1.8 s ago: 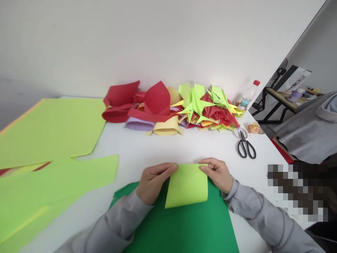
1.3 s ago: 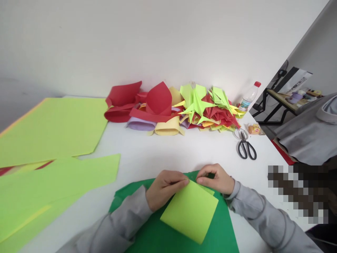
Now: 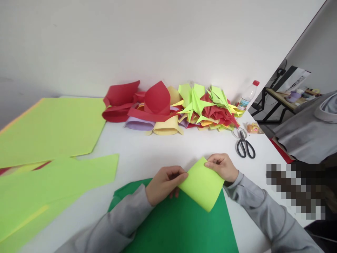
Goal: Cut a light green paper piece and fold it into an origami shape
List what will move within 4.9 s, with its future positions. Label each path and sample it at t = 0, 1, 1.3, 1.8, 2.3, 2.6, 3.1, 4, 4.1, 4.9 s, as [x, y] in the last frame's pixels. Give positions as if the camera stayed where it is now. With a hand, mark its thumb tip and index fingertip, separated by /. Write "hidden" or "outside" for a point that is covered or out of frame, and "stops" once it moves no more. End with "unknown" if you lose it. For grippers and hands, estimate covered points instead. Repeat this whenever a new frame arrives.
folded light green paper square: [202, 183] [202, 178] [202, 178] [200, 177] [199, 176] [197, 178] [198, 175] [199, 170] [199, 170] [202, 164]
left hand: [190, 175]/[185, 183] [187, 171]/[170, 169] [188, 170]/[181, 170] [186, 167]/[180, 175] [185, 166]/[179, 181] [181, 163]/[179, 178] [189, 170]/[182, 187] [194, 177]/[185, 193] [194, 176]/[185, 193] [194, 180]/[183, 192]
right hand: [204, 165]/[206, 168] [206, 160]/[207, 164] [207, 160]/[208, 164] [205, 160]/[206, 163] [207, 158]/[207, 162] [206, 160]/[206, 163] [207, 159]/[207, 162] [210, 155]/[210, 159] [210, 155]/[210, 158] [213, 152]/[212, 157]

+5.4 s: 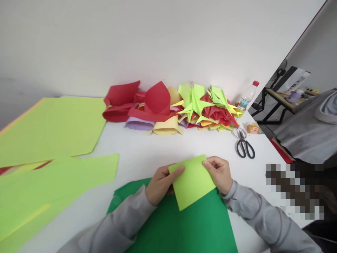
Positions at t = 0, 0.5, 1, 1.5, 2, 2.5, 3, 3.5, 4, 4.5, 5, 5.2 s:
folded light green paper square: [192, 181] [192, 185] [192, 185] [192, 186] [192, 189] [191, 204] [191, 206] [193, 189] [193, 187] [194, 182] [197, 179] [196, 178]
left hand: [187, 168]/[184, 179] [188, 170]/[184, 181] [188, 172]/[182, 184] [188, 172]/[181, 186] [189, 175]/[186, 184] [191, 178]/[191, 186] [191, 178]/[190, 188] [185, 170]/[180, 177] [181, 165]/[170, 178] [184, 165]/[174, 179] [185, 167]/[175, 181] [187, 169]/[180, 182]
right hand: [202, 162]/[203, 166] [205, 160]/[202, 163] [203, 162]/[203, 164] [204, 162]/[204, 165] [204, 162]/[205, 165] [197, 172]/[197, 177] [196, 173]/[197, 179] [204, 163]/[203, 168] [204, 162]/[203, 168] [207, 159]/[206, 164] [209, 157]/[207, 162] [209, 156]/[208, 161]

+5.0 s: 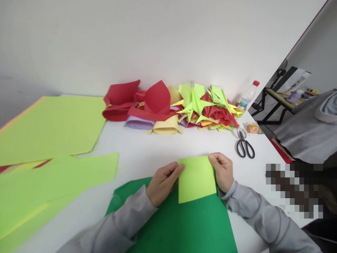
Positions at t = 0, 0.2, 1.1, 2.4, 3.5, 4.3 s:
folded light green paper square: [196, 179] [196, 177] [198, 169] [200, 164] [198, 168] [190, 186]
left hand: [185, 166]/[175, 180] [187, 169]/[180, 182] [185, 168]/[176, 181] [185, 169]/[176, 180] [187, 170]/[177, 184] [184, 165]/[182, 173]
right hand: [209, 157]/[207, 162] [209, 156]/[208, 161] [213, 152]/[211, 157] [216, 150]/[213, 154] [213, 152]/[211, 156] [202, 164]/[200, 169]

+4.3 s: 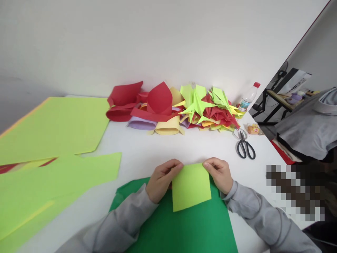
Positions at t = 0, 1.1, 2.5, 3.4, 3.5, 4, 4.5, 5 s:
folded light green paper square: [191, 186] [187, 214] [188, 216] [189, 217] [191, 212] [205, 187] [199, 185] [194, 181]
left hand: [185, 165]/[183, 173] [193, 182]/[185, 189] [194, 183]/[188, 190] [193, 184]/[188, 190] [192, 182]/[187, 189] [187, 175]/[182, 182] [186, 169]/[185, 174] [185, 167]/[181, 173]
right hand: [203, 164]/[201, 169] [193, 181]/[194, 183] [191, 183]/[195, 186] [192, 183]/[195, 186] [195, 177]/[197, 181] [209, 160]/[211, 163] [208, 159]/[209, 163] [207, 160]/[207, 163]

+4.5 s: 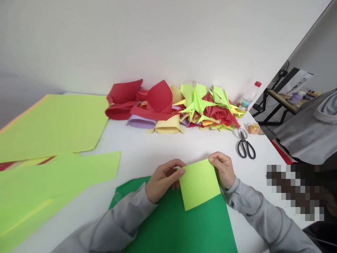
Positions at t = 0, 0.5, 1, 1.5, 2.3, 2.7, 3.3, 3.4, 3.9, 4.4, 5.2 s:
folded light green paper square: [199, 184] [194, 180] [190, 183] [192, 178] [191, 178] [193, 178] [192, 206] [193, 206] [196, 201] [199, 196] [201, 183]
left hand: [186, 169]/[185, 173] [185, 166]/[181, 173] [181, 161]/[171, 173] [182, 163]/[180, 165] [182, 163]/[180, 165] [181, 162]/[180, 166] [192, 176]/[184, 187] [192, 177]/[184, 187] [189, 174]/[182, 183] [190, 172]/[182, 183] [190, 172]/[186, 175]
right hand: [208, 158]/[209, 162] [207, 159]/[207, 163] [206, 160]/[205, 164] [206, 161]/[206, 163] [207, 160]/[205, 164] [208, 158]/[207, 162] [194, 179]/[196, 184] [194, 178]/[196, 184] [197, 171]/[198, 176] [201, 166]/[202, 171] [207, 157]/[207, 162]

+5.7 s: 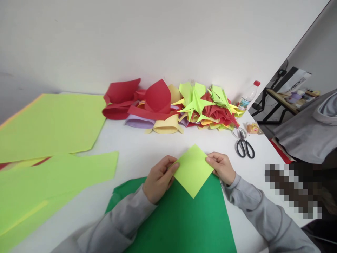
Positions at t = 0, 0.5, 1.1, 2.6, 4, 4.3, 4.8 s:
folded light green paper square: [194, 171] [194, 161] [195, 157] [187, 207] [184, 182] [185, 172] [187, 171]
left hand: [182, 163]/[177, 166] [191, 176]/[184, 187] [193, 180]/[186, 187] [191, 176]/[189, 185] [186, 167]/[185, 164] [180, 162]/[178, 159] [176, 158]/[175, 152]
right hand: [206, 158]/[204, 163] [209, 153]/[207, 158] [210, 152]/[208, 156] [196, 179]/[196, 182] [198, 169]/[200, 175] [202, 165]/[198, 165] [202, 163]/[200, 161]

